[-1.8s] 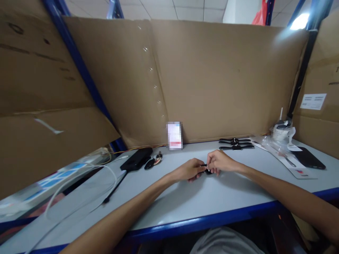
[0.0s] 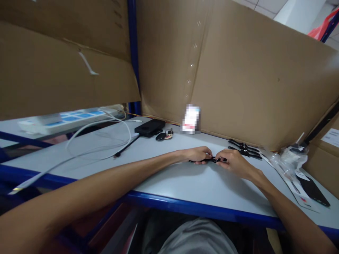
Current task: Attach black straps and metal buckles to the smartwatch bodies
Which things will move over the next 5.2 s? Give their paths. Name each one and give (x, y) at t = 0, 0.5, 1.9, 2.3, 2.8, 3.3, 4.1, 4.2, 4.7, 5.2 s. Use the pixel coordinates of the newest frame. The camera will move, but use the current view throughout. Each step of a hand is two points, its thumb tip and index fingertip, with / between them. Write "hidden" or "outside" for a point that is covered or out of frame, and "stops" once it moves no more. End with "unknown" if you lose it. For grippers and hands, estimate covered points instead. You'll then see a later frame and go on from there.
black smartwatch with straps: (213, 159) (212, 161) (213, 164) stops
left hand: (214, 159)/(212, 161) (212, 159)/(212, 161) (215, 165)/(212, 165) (216, 170)/(213, 165) (216, 170)/(213, 165) (212, 172)/(213, 165) (213, 172)/(213, 165) stops

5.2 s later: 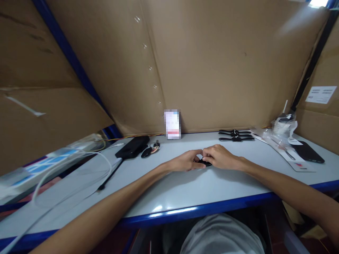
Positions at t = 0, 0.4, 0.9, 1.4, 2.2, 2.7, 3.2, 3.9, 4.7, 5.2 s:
left hand: (207, 166)/(206, 161) (206, 167)/(205, 161) (205, 167)/(205, 161) (207, 169)/(203, 163) (208, 168)/(205, 160) (209, 161)/(206, 161) (207, 168)/(205, 159) (209, 167)/(205, 160) (208, 158)/(204, 161) (207, 159)/(205, 160)

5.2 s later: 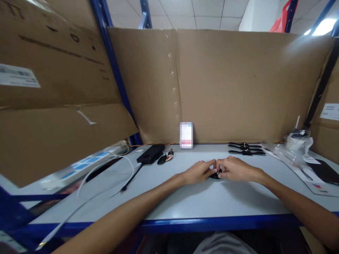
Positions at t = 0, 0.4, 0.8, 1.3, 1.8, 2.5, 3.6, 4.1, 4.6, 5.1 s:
left hand: (217, 170)/(215, 172) (217, 181)/(215, 171) (217, 181)/(216, 172) (217, 180)/(215, 173) (217, 181)/(215, 171) (217, 181)/(213, 171) (215, 178)/(212, 171) (216, 176)/(212, 171) (216, 175)/(213, 170) (218, 172)/(214, 172)
right hand: (220, 173)/(218, 173) (219, 172)/(217, 173) (221, 170)/(215, 174) (222, 169)/(215, 174) (220, 173)/(214, 176) (219, 172)/(216, 174) (218, 167)/(217, 172) (221, 170)/(218, 173) (217, 167)/(216, 169) (219, 168)/(216, 168)

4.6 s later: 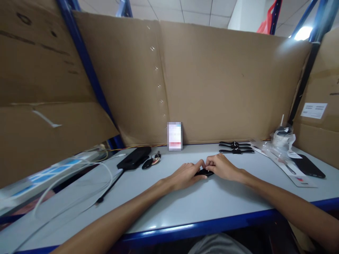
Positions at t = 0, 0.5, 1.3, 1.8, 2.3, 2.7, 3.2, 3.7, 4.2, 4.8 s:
black smartwatch with straps: (206, 172) (210, 171) (207, 176) (206, 177) stops
left hand: (206, 176)/(203, 171) (208, 173)/(204, 173) (208, 181)/(205, 174) (206, 182)/(204, 175) (206, 183)/(204, 175) (208, 182)/(205, 176) (208, 186)/(205, 177) stops
right hand: (207, 168)/(206, 170) (209, 169)/(206, 169) (212, 172)/(208, 176) (213, 172)/(209, 179) (211, 174)/(208, 178) (211, 174)/(209, 178) (210, 175)/(206, 180) (212, 174)/(210, 179) (212, 176)/(210, 181) (209, 175)/(207, 181)

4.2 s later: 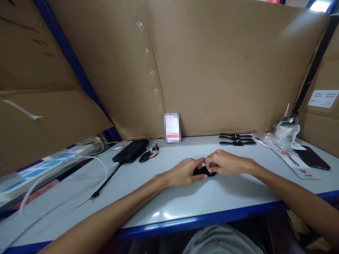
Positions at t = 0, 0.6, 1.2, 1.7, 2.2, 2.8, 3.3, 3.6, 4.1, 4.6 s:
left hand: (206, 176)/(204, 171) (208, 178)/(206, 171) (208, 167)/(202, 173) (208, 172)/(205, 171) (209, 172)/(205, 170) (209, 175)/(205, 168) (208, 174)/(206, 169) (208, 174)/(206, 170) (207, 171)/(206, 170) (203, 167)/(203, 171)
right hand: (213, 169)/(211, 174) (209, 167)/(207, 174) (208, 165)/(208, 168) (208, 166)/(209, 169) (210, 169)/(207, 169) (213, 166)/(207, 168) (213, 164)/(208, 169) (213, 166)/(207, 170) stops

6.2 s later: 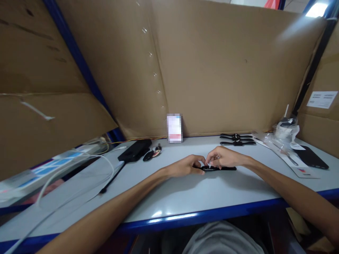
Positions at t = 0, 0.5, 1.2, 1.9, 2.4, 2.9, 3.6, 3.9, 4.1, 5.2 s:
left hand: (208, 173)/(206, 169) (208, 173)/(207, 173) (209, 162)/(207, 170) (209, 162)/(205, 171) (209, 163)/(205, 171) (212, 162)/(208, 167) (210, 169)/(207, 167) stops
right hand: (214, 165)/(207, 167) (211, 164)/(206, 165) (211, 166)/(205, 165) (211, 165)/(205, 163) (212, 167)/(205, 164) (210, 162)/(208, 162) (212, 161)/(206, 165) (211, 163)/(206, 167) (209, 164)/(208, 168) (207, 163)/(215, 168)

